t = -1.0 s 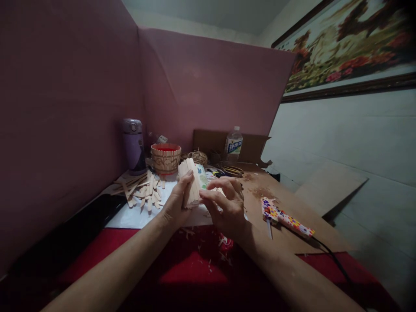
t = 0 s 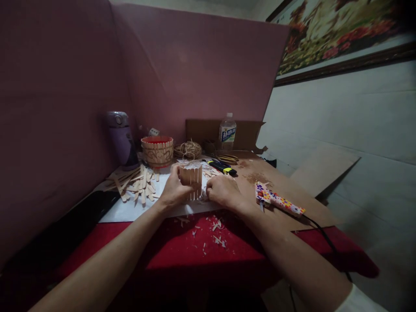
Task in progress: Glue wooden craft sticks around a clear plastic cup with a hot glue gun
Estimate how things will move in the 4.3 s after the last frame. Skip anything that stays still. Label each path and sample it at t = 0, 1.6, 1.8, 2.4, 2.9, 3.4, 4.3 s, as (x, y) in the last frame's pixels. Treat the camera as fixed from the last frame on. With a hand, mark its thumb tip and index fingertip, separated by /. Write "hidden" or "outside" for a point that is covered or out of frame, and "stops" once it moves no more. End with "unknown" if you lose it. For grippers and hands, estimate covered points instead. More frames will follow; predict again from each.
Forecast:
right hand: (210, 189)/(208, 193) (209, 182)/(190, 167) (209, 182)/(190, 168) (209, 182)/(191, 169) (208, 176)/(199, 161) (208, 177)/(198, 165) (207, 177)/(197, 166)

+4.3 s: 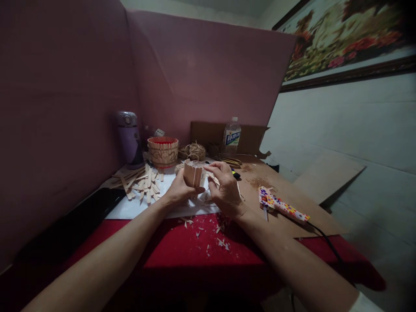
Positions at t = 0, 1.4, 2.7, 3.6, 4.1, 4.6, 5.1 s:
clear plastic cup with craft sticks glued on: (194, 176) (192, 178) (193, 177) (196, 178) (205, 176) (206, 178) (209, 174)
left hand: (205, 188)/(195, 170) (198, 188)/(189, 170) (202, 188)/(192, 170) (206, 189)/(197, 169) (197, 178)/(186, 163) (196, 180)/(187, 166) (188, 184)/(188, 170)
right hand: (212, 179)/(203, 167) (213, 178)/(204, 169) (213, 178)/(204, 170) (199, 181)/(206, 162) (199, 178)/(209, 163) (200, 178)/(210, 166) (202, 177)/(213, 158)

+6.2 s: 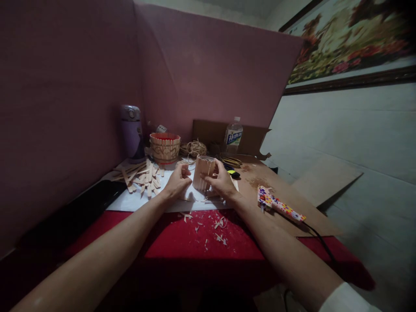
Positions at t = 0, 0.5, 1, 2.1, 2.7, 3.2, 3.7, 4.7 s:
clear plastic cup with craft sticks glued on: (204, 174) (202, 175) (204, 173) (205, 173) (206, 169) (208, 172) (209, 171) (213, 164)
left hand: (189, 181)/(189, 168) (189, 179)/(188, 167) (188, 180)/(188, 168) (187, 181)/(188, 168) (191, 164)/(190, 162) (191, 161)/(193, 160) (202, 171)/(207, 168) (199, 167)/(199, 159)
right hand: (200, 174)/(210, 156) (196, 177)/(212, 157) (197, 177)/(212, 156) (198, 179)/(207, 165) (213, 159)/(208, 161) (219, 156)/(204, 168) unknown

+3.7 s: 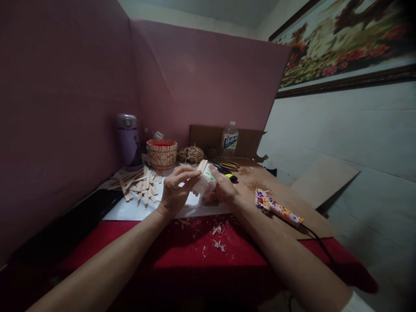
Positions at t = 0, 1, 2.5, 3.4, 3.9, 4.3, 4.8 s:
clear plastic cup with craft sticks glued on: (205, 177) (209, 169) (205, 170) (237, 160) (211, 163) (199, 172) (196, 176)
left hand: (199, 177)/(203, 174) (195, 172)/(195, 165) (186, 170)/(188, 176) unknown

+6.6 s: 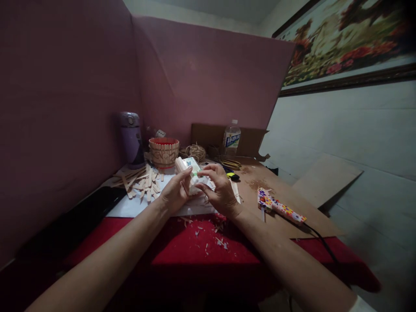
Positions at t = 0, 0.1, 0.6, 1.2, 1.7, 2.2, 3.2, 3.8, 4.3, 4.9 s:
clear plastic cup with craft sticks glued on: (189, 173) (188, 173) (188, 169) (195, 171) (199, 174) (201, 179) (198, 175) (203, 180) stops
floral hot glue gun: (278, 206) (278, 206) (278, 206) (276, 202) (288, 188) (246, 191) (271, 194) stops
purple thermos lid: (129, 120) (129, 120) (129, 120) (129, 120) (129, 120) (129, 120) (129, 120) (127, 119) (130, 107) (168, 175)
left hand: (194, 169)/(195, 169) (195, 169)/(195, 168) (190, 164)/(190, 163) (189, 163)/(196, 159) (194, 164)/(202, 163) (197, 165)/(210, 169) (209, 183)/(198, 168) (141, 120)/(119, 108) (144, 115)/(128, 99) (167, 155)/(164, 150)
right hand: (198, 183)/(197, 175) (199, 182)/(197, 175) (205, 174)/(204, 168) (271, 209)/(271, 195) (279, 194)/(277, 194) (234, 205)/(245, 217) (229, 180)/(233, 164) (195, 180)/(207, 168) stops

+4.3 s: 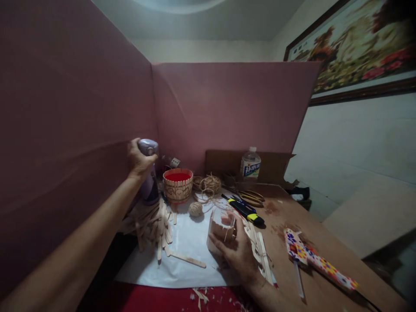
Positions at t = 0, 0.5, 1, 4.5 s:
purple thermos body: (149, 182) (149, 182) (147, 180) (181, 199)
purple thermos lid: (148, 148) (183, 221) stops
left hand: (160, 156)/(146, 141) (182, 198)/(179, 190) (159, 176)/(143, 169) (199, 215)/(175, 192)

